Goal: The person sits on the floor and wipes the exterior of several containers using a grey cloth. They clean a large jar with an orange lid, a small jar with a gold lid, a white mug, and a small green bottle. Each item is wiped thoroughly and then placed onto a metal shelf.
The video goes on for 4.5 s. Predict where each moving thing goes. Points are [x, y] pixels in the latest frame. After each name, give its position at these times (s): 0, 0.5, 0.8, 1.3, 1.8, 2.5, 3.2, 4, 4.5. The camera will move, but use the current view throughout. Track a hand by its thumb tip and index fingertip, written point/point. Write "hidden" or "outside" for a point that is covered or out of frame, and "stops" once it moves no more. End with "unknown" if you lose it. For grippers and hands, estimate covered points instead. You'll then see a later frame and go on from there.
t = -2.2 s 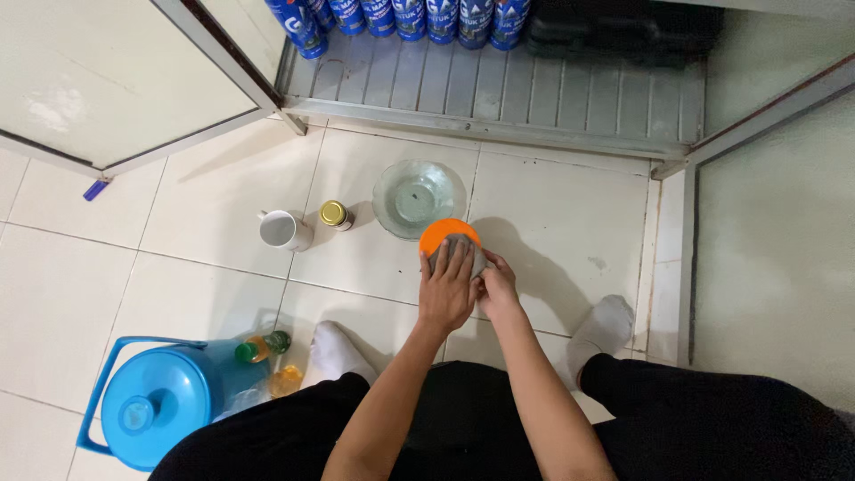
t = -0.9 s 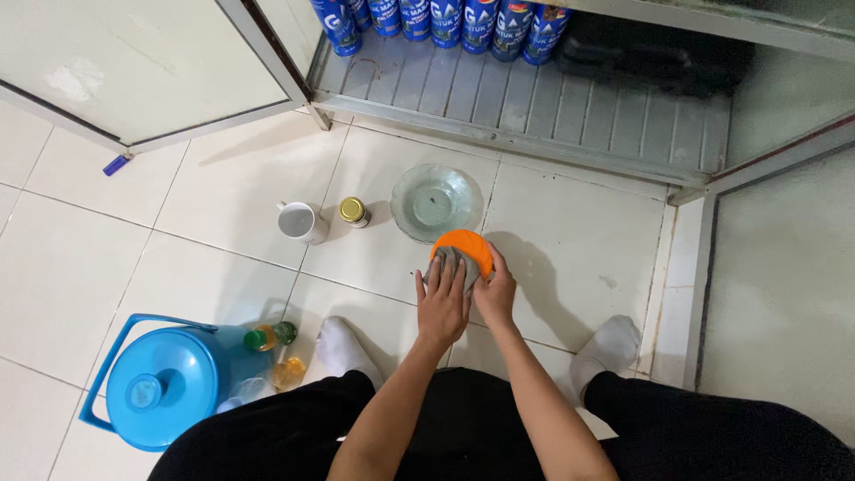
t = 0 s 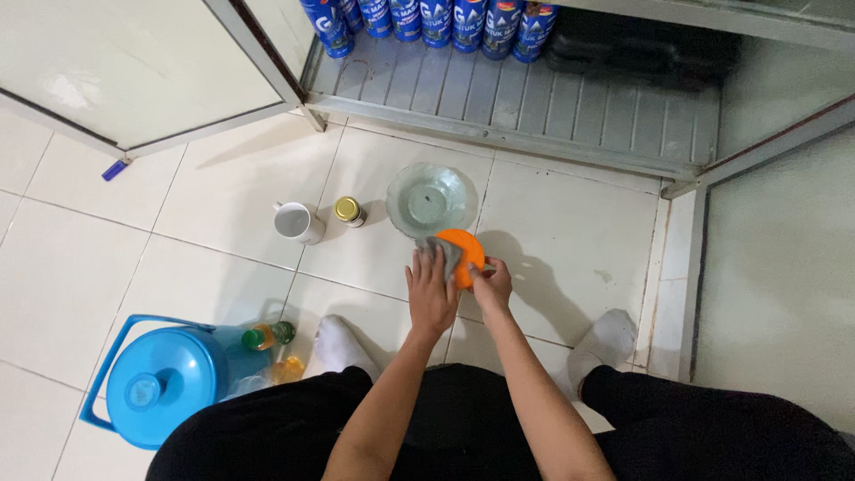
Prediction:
large jar with orange lid: [458, 258] [451, 252] [461, 257] [473, 262] [489, 269] [475, 272] [475, 282] [483, 305] [454, 277]
grey cloth: [440, 255] [464, 253] [443, 230] [442, 256] [451, 268] [474, 261] [484, 276] [463, 291] [468, 269]
left hand: [454, 276]/[438, 248] [475, 275]/[473, 241] [453, 250]/[439, 218] [437, 256]/[442, 248] [436, 259]/[446, 260] [476, 272]/[477, 253] [489, 285]/[488, 265] [469, 295]/[460, 278] [476, 304]/[479, 272]
right hand: [471, 265]/[482, 259] [480, 272]/[477, 261] [478, 270]/[481, 261] [443, 292]/[457, 233] [468, 303]/[498, 242] [470, 291]/[513, 248] [483, 313]/[517, 259] [486, 287]/[501, 284] [486, 283]/[497, 256]

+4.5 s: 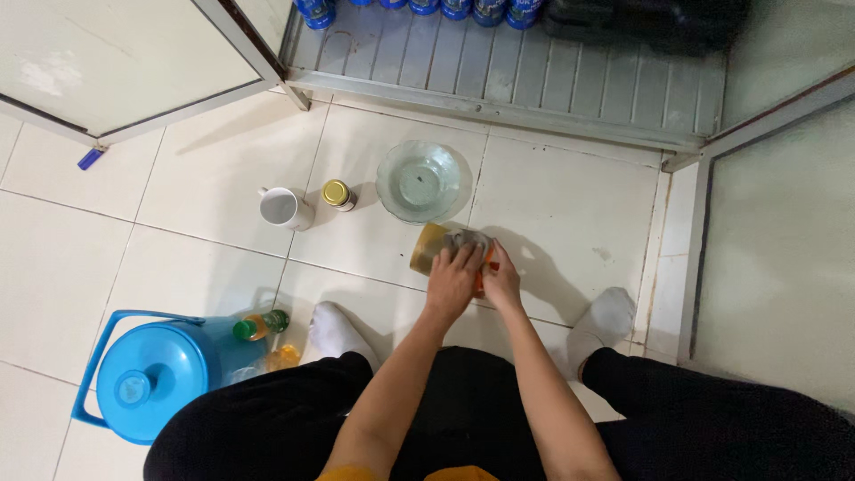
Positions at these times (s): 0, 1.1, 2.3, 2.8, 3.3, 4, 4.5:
large jar with orange lid: [452, 255] [455, 247] [464, 236] [472, 215] [480, 213] [478, 222] [485, 223]
grey cloth: [465, 247] [427, 238] [419, 226] [450, 201] [433, 194] [445, 203] [456, 206]
left hand: [474, 282]/[477, 249] [439, 259]/[437, 230] [423, 234]/[419, 222] [461, 229]/[453, 199] [447, 218]/[436, 183] [463, 218]/[451, 182] [472, 221]/[463, 186]
right hand: [484, 260]/[495, 232] [472, 266]/[489, 230] [474, 236]/[496, 215] [484, 233]/[514, 190] [508, 217]/[521, 196] [503, 221]/[518, 203] [504, 221]/[526, 201]

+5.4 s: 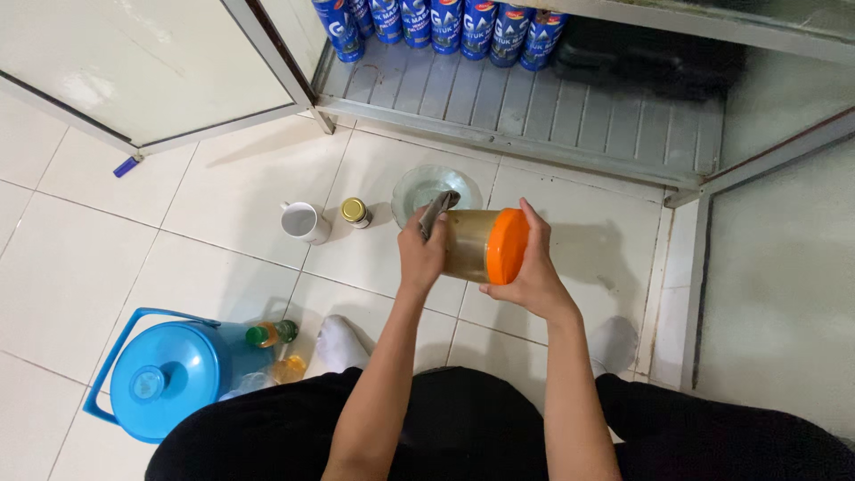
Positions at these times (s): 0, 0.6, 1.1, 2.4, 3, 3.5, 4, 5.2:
large jar with orange lid: [477, 246] [485, 243] [472, 242] [480, 244] [481, 240] [495, 241] [497, 243] [500, 227]
grey cloth: [436, 214] [436, 214] [417, 204] [424, 216] [436, 209] [447, 216] [457, 221] [473, 223]
left hand: [441, 216]/[439, 205] [446, 225]/[438, 199] [429, 213]/[433, 203] [431, 225]/[427, 197] [440, 230]/[424, 190] [456, 242]/[455, 201] [471, 246]/[465, 208] [468, 257]/[487, 218]
right hand: [479, 290]/[524, 200] [506, 253]/[530, 211] [485, 299]/[516, 202] [503, 244]/[526, 213] [486, 278]/[522, 202] [518, 247]/[540, 225] [518, 250]/[541, 225] [525, 249]/[546, 219]

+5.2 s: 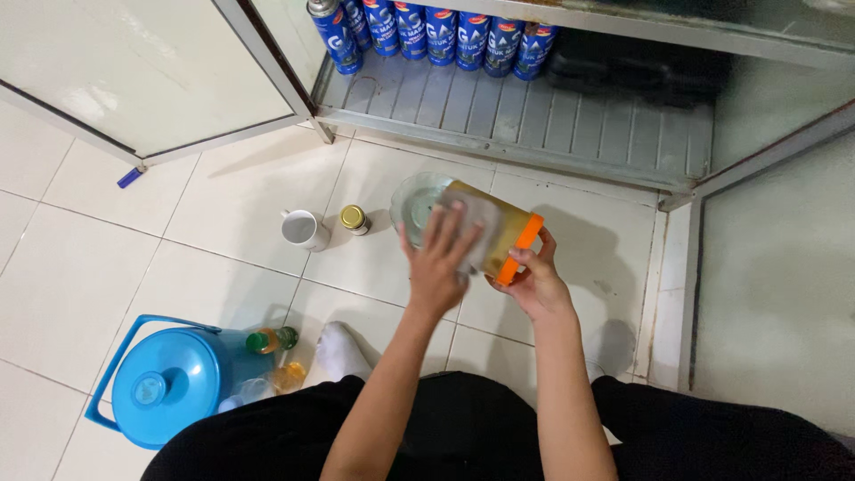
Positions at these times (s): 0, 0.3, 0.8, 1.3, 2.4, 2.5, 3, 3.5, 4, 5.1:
large jar with orange lid: [493, 232] [490, 229] [469, 243] [460, 243] [493, 237] [491, 238] [490, 245] [491, 243] [486, 244] [472, 199]
grey cloth: [466, 228] [465, 230] [419, 227] [406, 221] [448, 228] [448, 229] [447, 229] [461, 239] [465, 238] [415, 220]
left hand: [462, 262]/[479, 223] [470, 266]/[480, 222] [429, 243]/[413, 207] [415, 227]/[410, 209] [444, 255]/[452, 214] [447, 254]/[459, 216] [448, 259]/[455, 211] [470, 250]/[464, 215] [486, 260]/[489, 229] [446, 242]/[426, 195]
right hand: [518, 253]/[538, 225] [515, 245]/[528, 229] [501, 250]/[505, 232] [454, 287]/[502, 209] [509, 255]/[540, 228] [508, 254]/[538, 232] [508, 257]/[534, 230] [506, 259]/[538, 229] [503, 259]/[533, 232] [458, 240]/[503, 184]

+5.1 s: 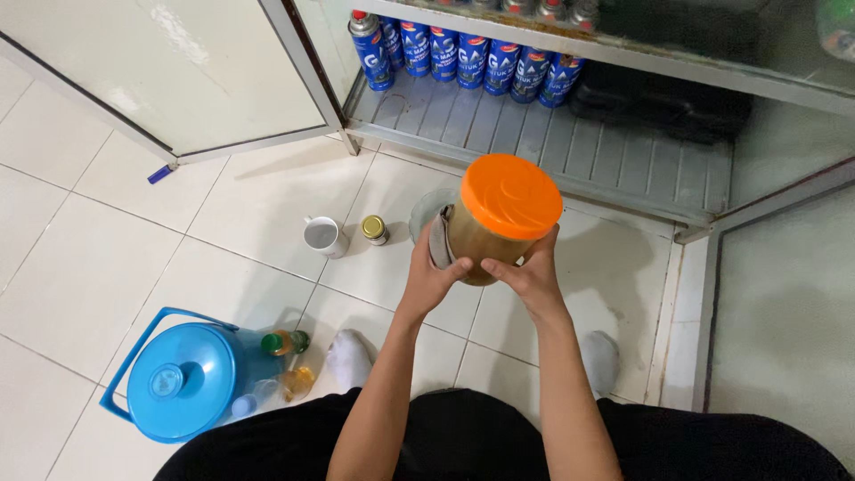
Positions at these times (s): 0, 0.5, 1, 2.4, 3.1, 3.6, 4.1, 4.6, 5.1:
large jar with orange lid: [498, 222] [478, 180] [438, 36] outside outside outside outside outside outside
grey cloth: [441, 238] [428, 208] [397, 98] outside outside outside outside [332, 42] [346, 161]
left hand: [471, 262]/[452, 215] [470, 238]/[434, 176] [446, 118]/[401, 59] outside outside outside outside [340, 40]/[325, 16] [349, 159]/[344, 158]
right hand: [483, 261]/[529, 209] [471, 223]/[511, 174] [446, 114]/[482, 41] outside outside outside outside [391, 69]/[383, 24] [390, 172]/[380, 146]

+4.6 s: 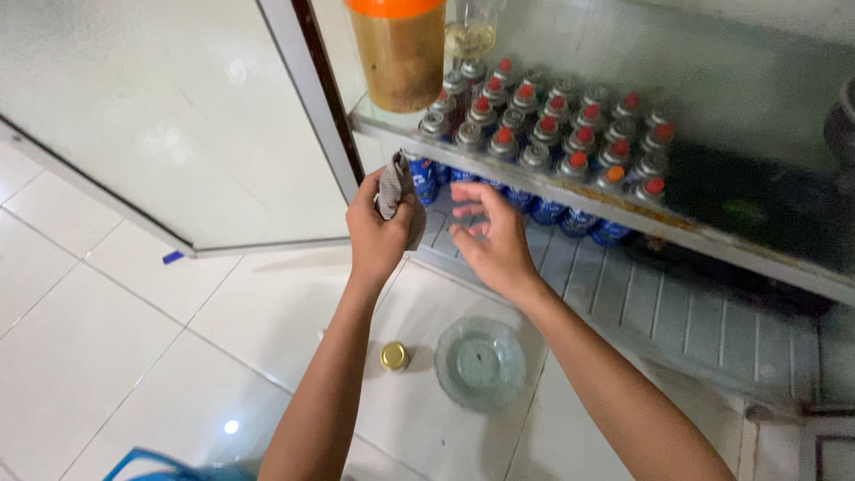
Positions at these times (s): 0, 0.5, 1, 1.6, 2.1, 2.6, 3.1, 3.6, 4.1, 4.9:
grey cloth: [398, 196] [386, 308] [343, 346] [325, 351] [355, 358] [370, 347] [380, 351] [484, 393] [546, 448] [558, 474]
small jar with gold lid: [394, 357] [394, 357] [394, 357] [394, 357] [394, 357] [390, 338] [409, 350] [505, 412] [571, 460] outside
left hand: [406, 197]/[396, 171] [390, 309]/[385, 303] [342, 341]/[342, 335] [322, 346]/[324, 341] [348, 359]/[349, 352] [365, 354]/[365, 337] [373, 356]/[373, 349] [490, 423]/[492, 389] [546, 459]/[549, 423] outside/[575, 470]
right hand: [453, 231]/[454, 189] [432, 329]/[425, 297] [401, 356]/[393, 325] [397, 354]/[391, 328] [400, 356]/[397, 333] [401, 356]/[380, 329] [407, 357]/[413, 334] [506, 411]/[509, 383] [576, 468]/[587, 446] outside/[577, 469]

